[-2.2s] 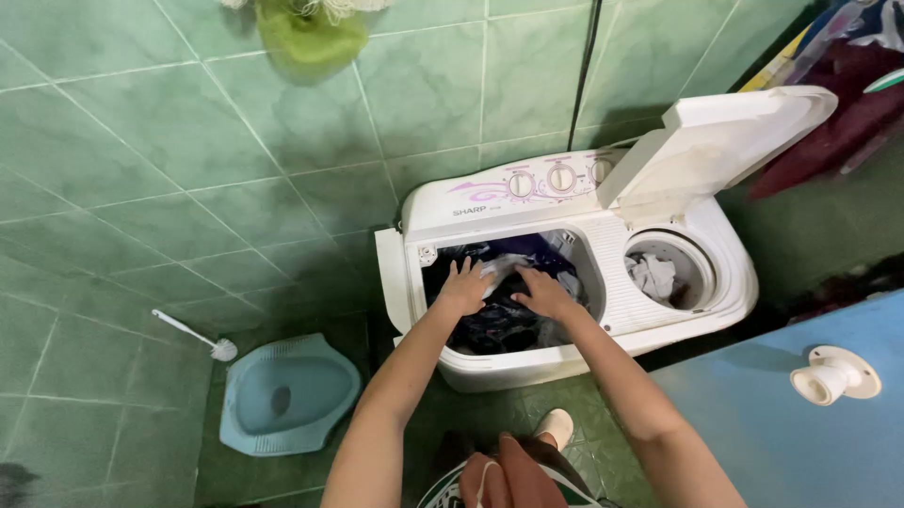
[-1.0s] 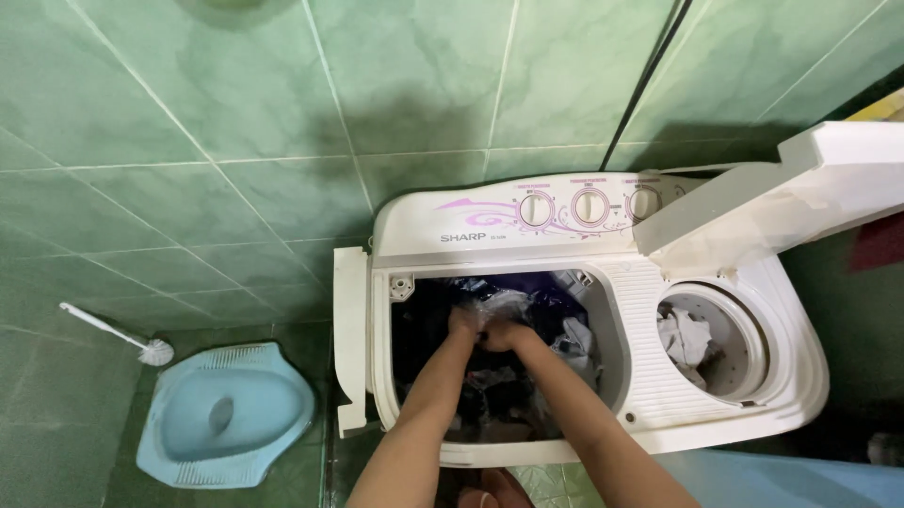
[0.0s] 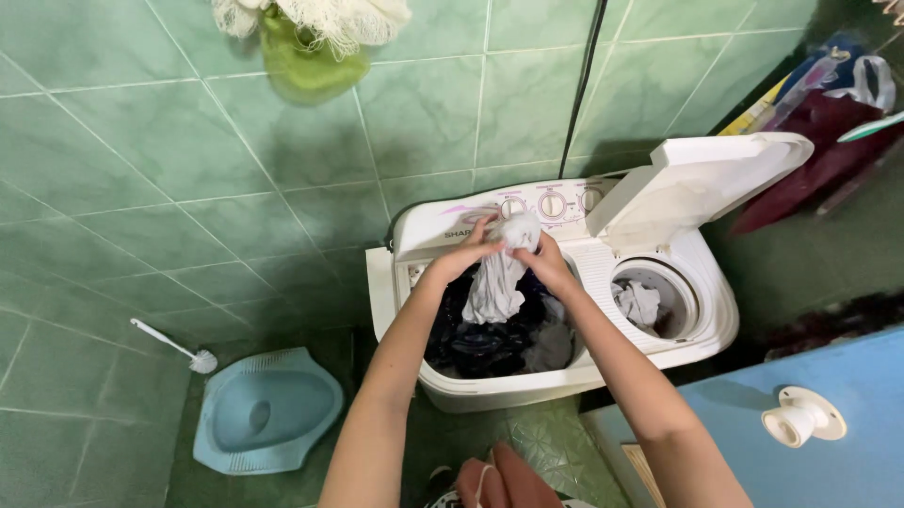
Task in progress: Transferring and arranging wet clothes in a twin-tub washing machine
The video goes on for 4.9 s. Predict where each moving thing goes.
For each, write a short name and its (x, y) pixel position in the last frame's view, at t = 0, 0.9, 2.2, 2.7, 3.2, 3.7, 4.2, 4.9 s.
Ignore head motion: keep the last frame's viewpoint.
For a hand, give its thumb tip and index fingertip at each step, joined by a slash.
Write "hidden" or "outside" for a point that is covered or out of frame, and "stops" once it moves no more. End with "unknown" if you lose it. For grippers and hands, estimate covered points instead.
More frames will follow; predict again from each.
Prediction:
wet white garment: (500, 271) (499, 278) (510, 278) (537, 284) (643, 280) (728, 258) (695, 256) (644, 298)
left hand: (516, 239)/(499, 213) (535, 276)/(511, 250) (533, 257)/(509, 239) (564, 268)/(538, 247) (658, 256)/(610, 220) (712, 263)/(690, 239) (684, 272)/(696, 238) (623, 297)/(626, 285)
right hand: (509, 251)/(514, 234) (493, 245)/(507, 226) (512, 258)/(504, 258) (570, 295)/(571, 260) (674, 263)/(678, 254) (781, 245)/(784, 234) (715, 264)/(703, 251) (639, 288)/(637, 283)

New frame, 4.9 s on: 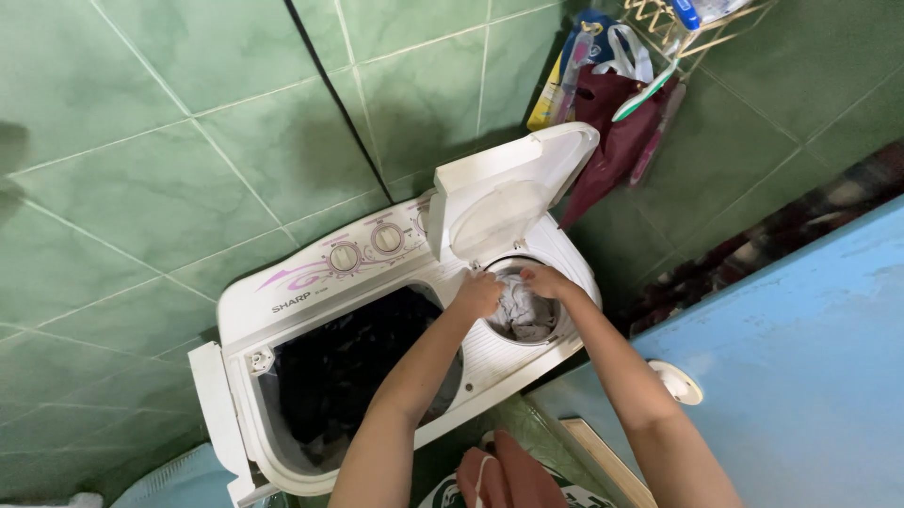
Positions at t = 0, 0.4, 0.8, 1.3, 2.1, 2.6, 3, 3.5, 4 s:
small wet black garment: hidden hidden hidden hidden hidden (354, 343) (348, 351) (347, 354) (334, 329)
left hand: (500, 305)/(501, 290) (456, 315)/(458, 301) (391, 358)/(394, 342) (351, 397)/(352, 372) (359, 375)/(358, 356) (349, 355)/(348, 334) (359, 366)/(345, 344) (357, 380)/(341, 345) (370, 375)/(302, 322)
right hand: (519, 284)/(518, 278) (466, 291)/(464, 284) (419, 337)/(416, 327) (382, 376)/(382, 352) (383, 361)/(382, 346) (365, 337)/(351, 312) (378, 361)/(369, 335) (359, 359)/(363, 342) (326, 292)/(347, 287)

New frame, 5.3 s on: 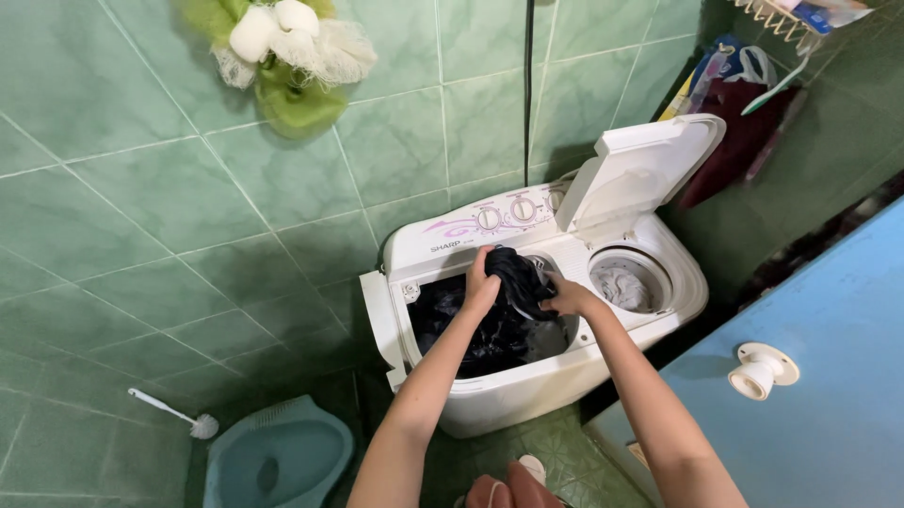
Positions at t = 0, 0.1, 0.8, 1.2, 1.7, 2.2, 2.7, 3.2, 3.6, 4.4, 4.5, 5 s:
small wet black garment: (517, 279) (515, 279) (507, 273) (498, 259) (499, 255) (493, 251) (486, 248) (485, 244) (487, 250) (538, 253) (559, 256) (655, 260)
left hand: (492, 279)/(499, 246) (493, 277)/(500, 243) (491, 271)/(493, 238) (474, 272)/(454, 234) (521, 288)/(482, 226) (499, 262)/(483, 245) (488, 260)/(470, 239) (491, 252)/(469, 229) (495, 257)/(476, 235) (548, 270)/(521, 237) (565, 274)/(541, 237) (652, 275)/(639, 231)
right hand: (535, 309)/(542, 275) (528, 312)/(541, 278) (482, 306)/(542, 259) (513, 268)/(528, 231) (495, 259)/(504, 223) (475, 247)/(490, 232) (504, 229)/(508, 212) (490, 236)/(476, 252) (480, 241)/(473, 257) (565, 232)/(546, 237) (569, 244)/(567, 237) (658, 247)/(665, 246)

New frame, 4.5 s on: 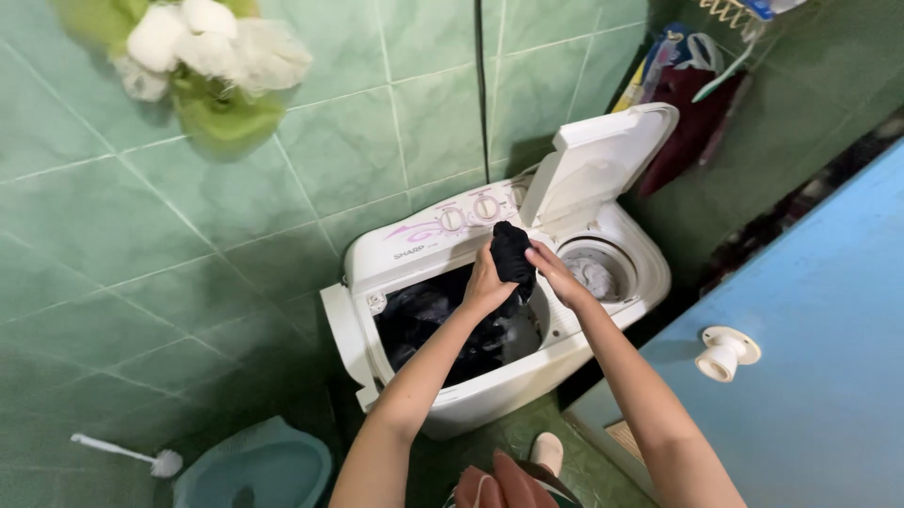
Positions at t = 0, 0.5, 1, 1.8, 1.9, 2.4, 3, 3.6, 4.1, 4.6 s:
small wet black garment: (513, 257) (605, 252) (616, 232) (588, 288) (583, 296) (567, 318) (577, 314) (596, 302) stops
left hand: (520, 275)/(494, 239) (604, 268)/(589, 225) (607, 246)/(597, 214) (591, 295)/(580, 265) (574, 308)/(575, 276) (567, 322)/(564, 294) (574, 310)/(577, 283) (543, 310)/(534, 285) (455, 350)/(447, 325) (429, 379)/(422, 358)
right hand: (521, 244)/(520, 236) (609, 238)/(615, 237) (625, 233)/(628, 224) (583, 297)/(583, 264) (585, 316)/(585, 276) (573, 341)/(565, 301) (574, 325)/(575, 292) (543, 301)/(548, 269) (472, 344)/(473, 312) (463, 366)/(463, 339)

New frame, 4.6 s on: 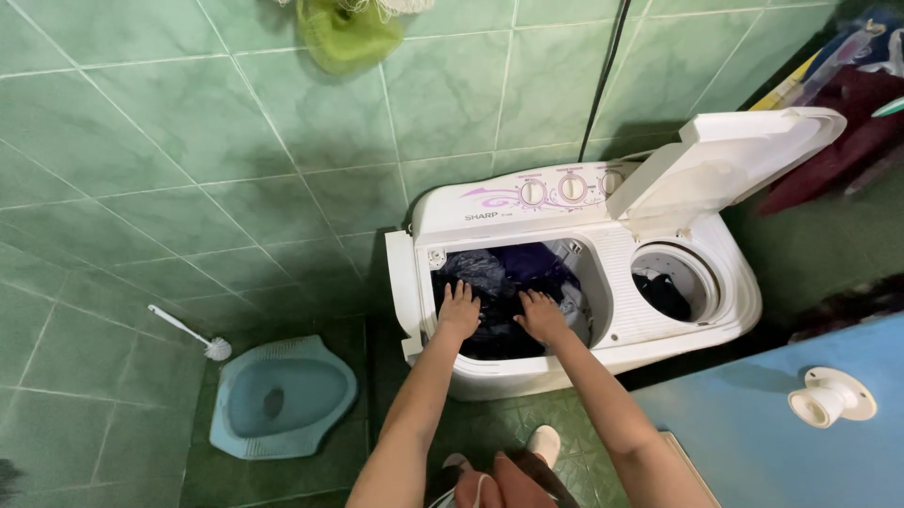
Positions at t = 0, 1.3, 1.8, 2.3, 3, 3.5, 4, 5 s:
large wet black garment: (494, 325) (498, 310) (504, 266) (539, 225) (560, 248) (561, 215) (580, 209) (560, 227)
left hand: (480, 317)/(478, 298) (483, 334)/(478, 289) (506, 305)/(472, 252) (513, 272)/(485, 240) (567, 233)/(560, 203) (553, 306)/(510, 248) (509, 221)/(481, 218) (576, 220)/(560, 191)
right hand: (514, 315)/(519, 291) (510, 314)/(514, 303) (501, 247)/(510, 241) (575, 161)/(586, 152) (541, 257)/(565, 222) (565, 206)/(588, 181) (604, 203)/(630, 179) (546, 219)/(562, 198)

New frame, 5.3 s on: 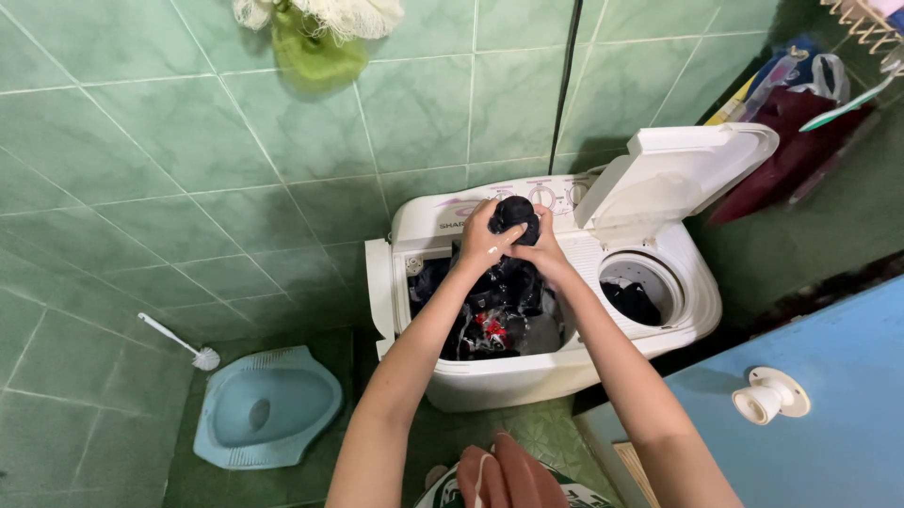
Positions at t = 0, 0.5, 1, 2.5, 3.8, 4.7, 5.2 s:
large wet black garment: (514, 240) (518, 261) (518, 273) (513, 292) (650, 274) (627, 298) (613, 313)
left hand: (524, 229)/(506, 215) (523, 236)/(505, 222) (513, 270)/(499, 244) (496, 330)/(503, 319) (622, 298)/(642, 290) (611, 314)/(627, 278) (603, 317)/(625, 285)
right hand: (505, 248)/(530, 210) (521, 248)/(502, 268) (499, 249)/(496, 266) (516, 276)/(521, 280) (670, 260)/(679, 247) (637, 331)/(632, 284) (613, 337)/(612, 307)

